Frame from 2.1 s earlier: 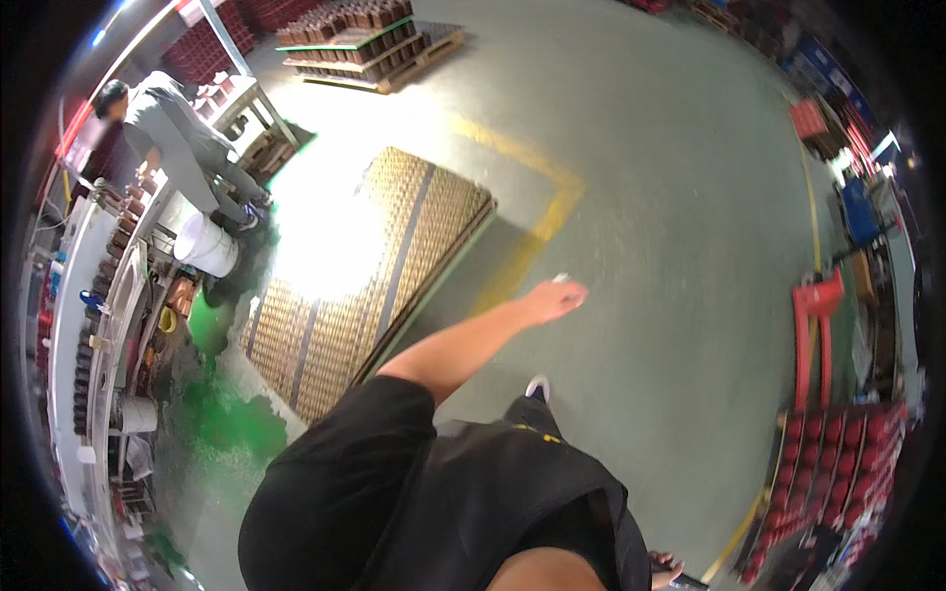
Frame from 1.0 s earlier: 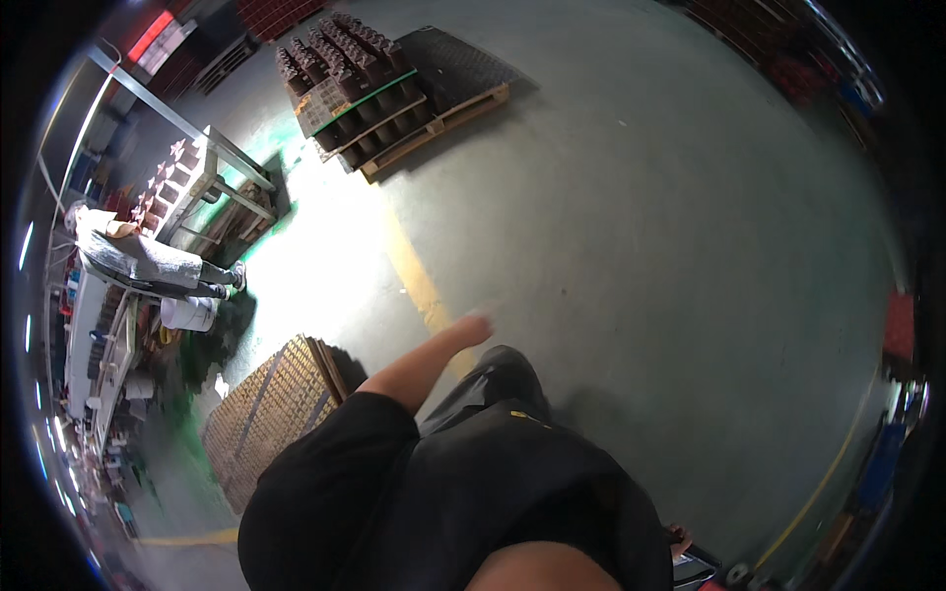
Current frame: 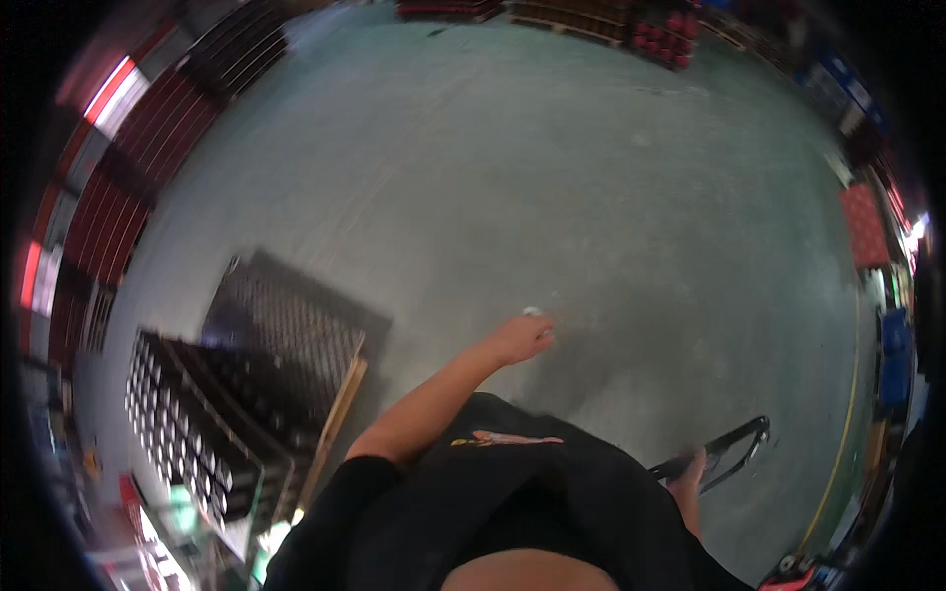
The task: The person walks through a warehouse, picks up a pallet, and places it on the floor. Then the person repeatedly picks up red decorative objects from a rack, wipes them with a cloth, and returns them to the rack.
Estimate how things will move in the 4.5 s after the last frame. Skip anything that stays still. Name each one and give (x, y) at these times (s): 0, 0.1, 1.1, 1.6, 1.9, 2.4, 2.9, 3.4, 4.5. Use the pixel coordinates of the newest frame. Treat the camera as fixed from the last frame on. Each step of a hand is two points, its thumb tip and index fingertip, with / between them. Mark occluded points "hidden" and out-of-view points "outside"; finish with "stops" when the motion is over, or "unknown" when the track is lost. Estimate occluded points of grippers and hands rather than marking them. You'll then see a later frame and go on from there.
yellow pallet jack with black handle: (724, 455) (725, 449) (682, 255) (634, 145) (608, 98) (538, 94) (578, 142) (520, 419) (520, 419)
small crumpled white tissue: (532, 312) (527, 304) (698, 178) (848, 121) (803, 47) (702, 63) (642, 82) (702, 132) (866, 401)
left hand: (570, 336)/(573, 323) (550, 326)/(552, 314) (637, 166)/(673, 173) (782, 103)/(826, 144) (722, 23)/(774, 63) outside (605, 72)/(633, 91) (697, 133)/(698, 145) (869, 400)/(866, 402)
right hand: (696, 448)/(691, 453) (690, 434)/(686, 440) (538, 210)/(537, 227) (717, 245)/(748, 194) (714, 187)/(709, 96) (619, 211)/(595, 277) (554, 134)/(569, 134) (595, 209)/(593, 215) (752, 398)/(742, 396)

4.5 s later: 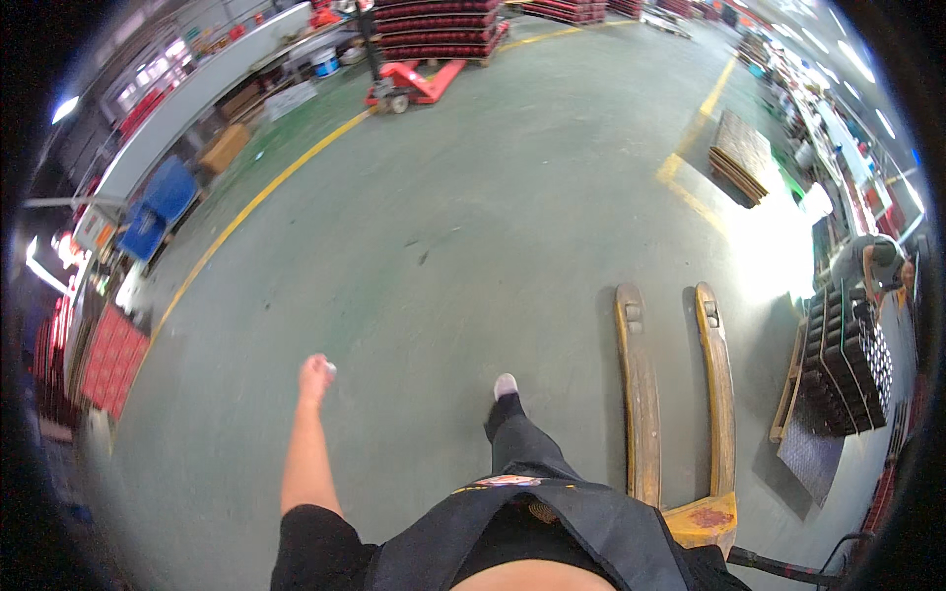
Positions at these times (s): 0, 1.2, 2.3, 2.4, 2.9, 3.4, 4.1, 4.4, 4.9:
left hand: (324, 364)/(328, 364) (528, 93)/(525, 97) (611, 48)/(609, 50) (616, 45)/(613, 47) (651, 27)/(650, 29) (654, 30)/(652, 31) (664, 27)/(663, 28) (674, 20)/(672, 22) (676, 22)/(675, 23)
right hand: (602, 509)/(608, 512) (640, 134)/(643, 138) (686, 60)/(686, 61) (685, 56)/(684, 57) (692, 61)/(693, 63) (693, 44)/(694, 45) (701, 34)/(701, 35) stops

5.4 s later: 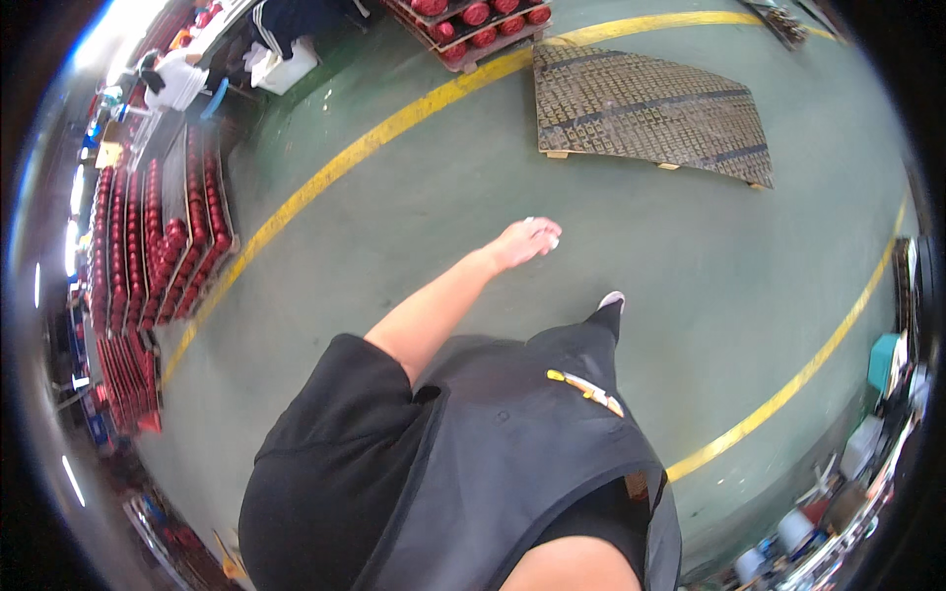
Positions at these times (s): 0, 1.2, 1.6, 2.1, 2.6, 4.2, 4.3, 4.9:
plywood pallet with yellow lettering: (653, 112) (642, 113) (644, 107) (666, 92) (681, 91) outside outside (575, 2)
small crumpled white tissue: (553, 241) (615, 177) hidden hidden hidden hidden hidden hidden
left hand: (546, 246)/(548, 242) (610, 162)/(605, 177) (591, 151)/(594, 163) (626, 109)/(628, 114) (639, 105)/(634, 110) outside outside (637, 8)/(640, 13)
right hand: (608, 436)/(610, 438) (697, 178)/(683, 183) (705, 164)/(695, 169) (722, 102)/(717, 104) (728, 84)/(727, 86) outside outside outside

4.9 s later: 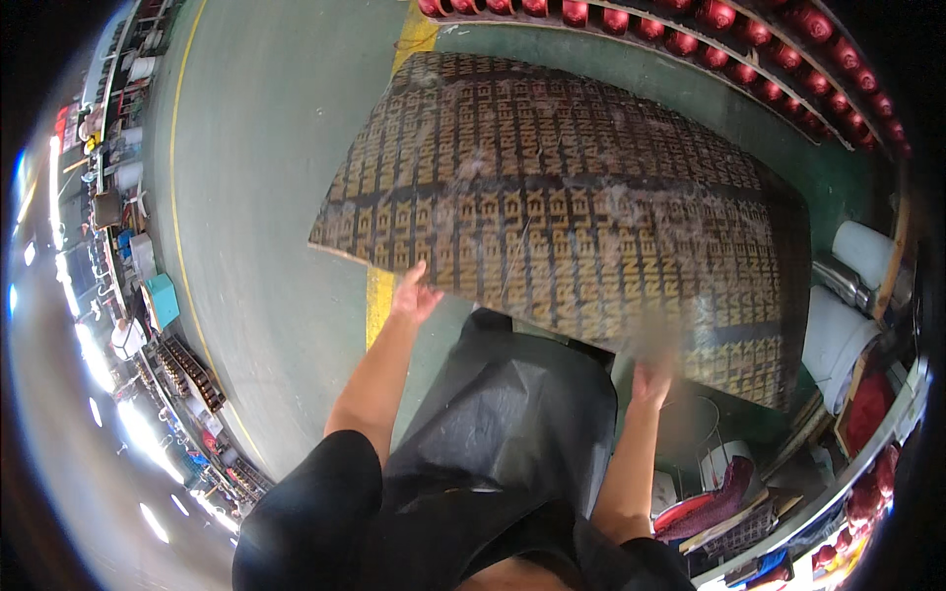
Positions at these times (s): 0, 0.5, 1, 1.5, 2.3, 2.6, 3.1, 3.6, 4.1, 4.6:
plywood pallet with yellow lettering: (569, 207) (597, 208) (534, 189) (548, 183) (576, 191) (554, 187) (582, 190) (606, 197) (569, 190) (549, 189)
left hand: (429, 266)/(433, 270) (430, 276)/(444, 277) (443, 279)/(457, 286) (443, 270)/(455, 277) (441, 267)/(456, 272) (444, 265)/(458, 272) (441, 266)/(455, 272) (435, 265)/(449, 270) (446, 268)/(459, 276) (448, 266)/(464, 273)
right hand: (672, 354)/(665, 347) (648, 340)/(635, 339) (657, 347)/(646, 344) (650, 336)/(642, 333) (646, 340)/(636, 338) (651, 339)/(639, 334) (645, 339)/(633, 341) (646, 334)/(636, 336) (652, 339)/(639, 339) (657, 338)/(646, 334)

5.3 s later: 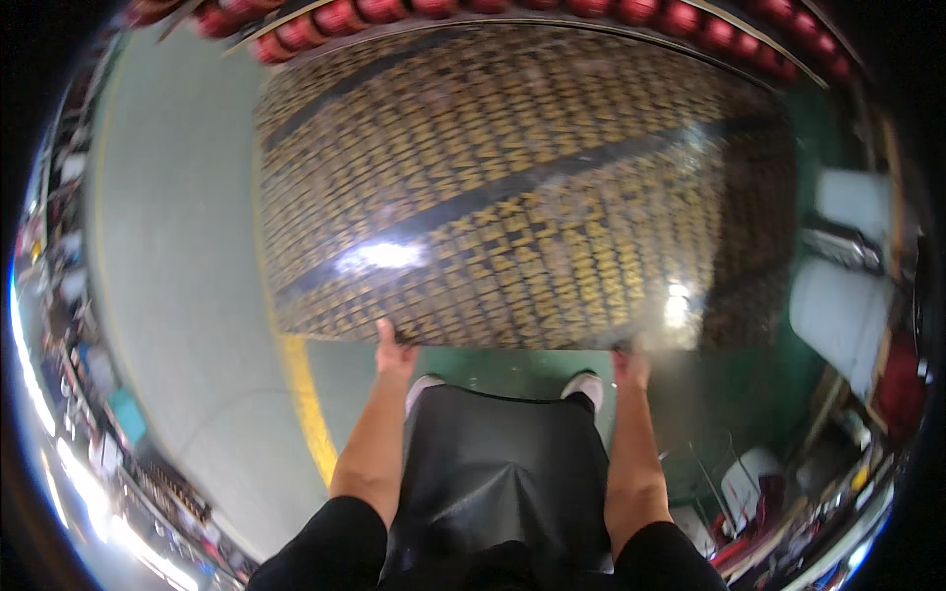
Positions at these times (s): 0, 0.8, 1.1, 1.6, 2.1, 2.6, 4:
plywood pallet with yellow lettering: (520, 180) (535, 168) stops
red stool with pink cushion: (746, 517) (746, 517) (746, 517) (746, 517) (746, 517) (746, 517) (726, 536)
left hand: (381, 316)/(399, 318) (425, 414)/(414, 410) (380, 515)/(366, 506) (418, 567)/(414, 556) (380, 572)/(381, 563) (341, 560)/(338, 555) (656, 537)/(650, 519)
right hand: (647, 331)/(631, 338) (611, 452)/(612, 448) (622, 534)/(620, 525) (744, 475)/(743, 481) (703, 539)/(704, 541) (670, 586)/(673, 574) (695, 547)/(692, 534)

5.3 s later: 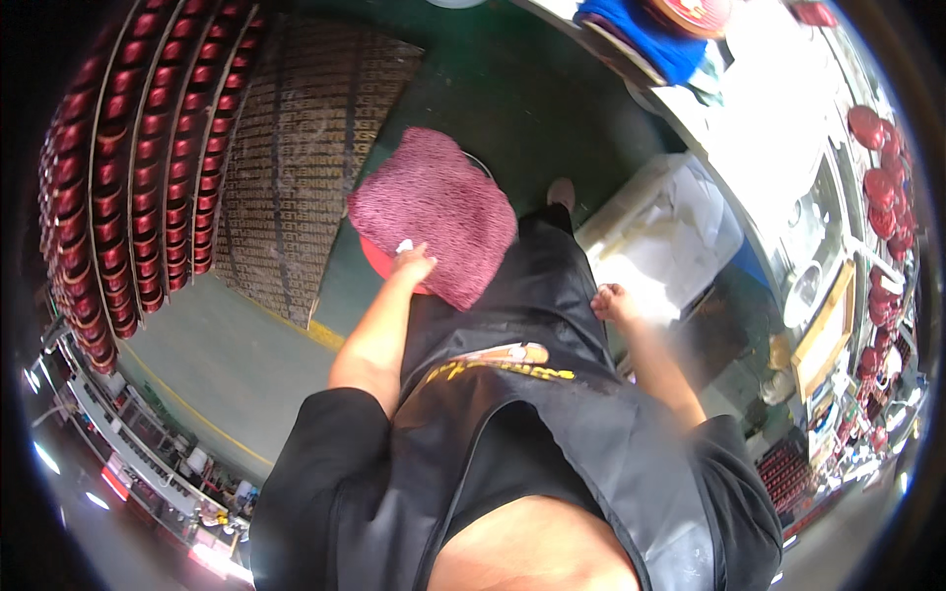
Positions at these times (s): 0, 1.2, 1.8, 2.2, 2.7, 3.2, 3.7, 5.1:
small crumpled white tissue: (405, 247) hidden (379, 25) (354, 23) (321, 22) (286, 24) (228, 50) hidden
left hand: (435, 259)/(422, 243) (415, 77)/(410, 81) (369, 21)/(374, 25) unknown
right hand: (599, 287)/(599, 288) (561, 222)/(558, 220) (598, 221)/(598, 213) (621, 63)/(604, 41) outside outside outside outside

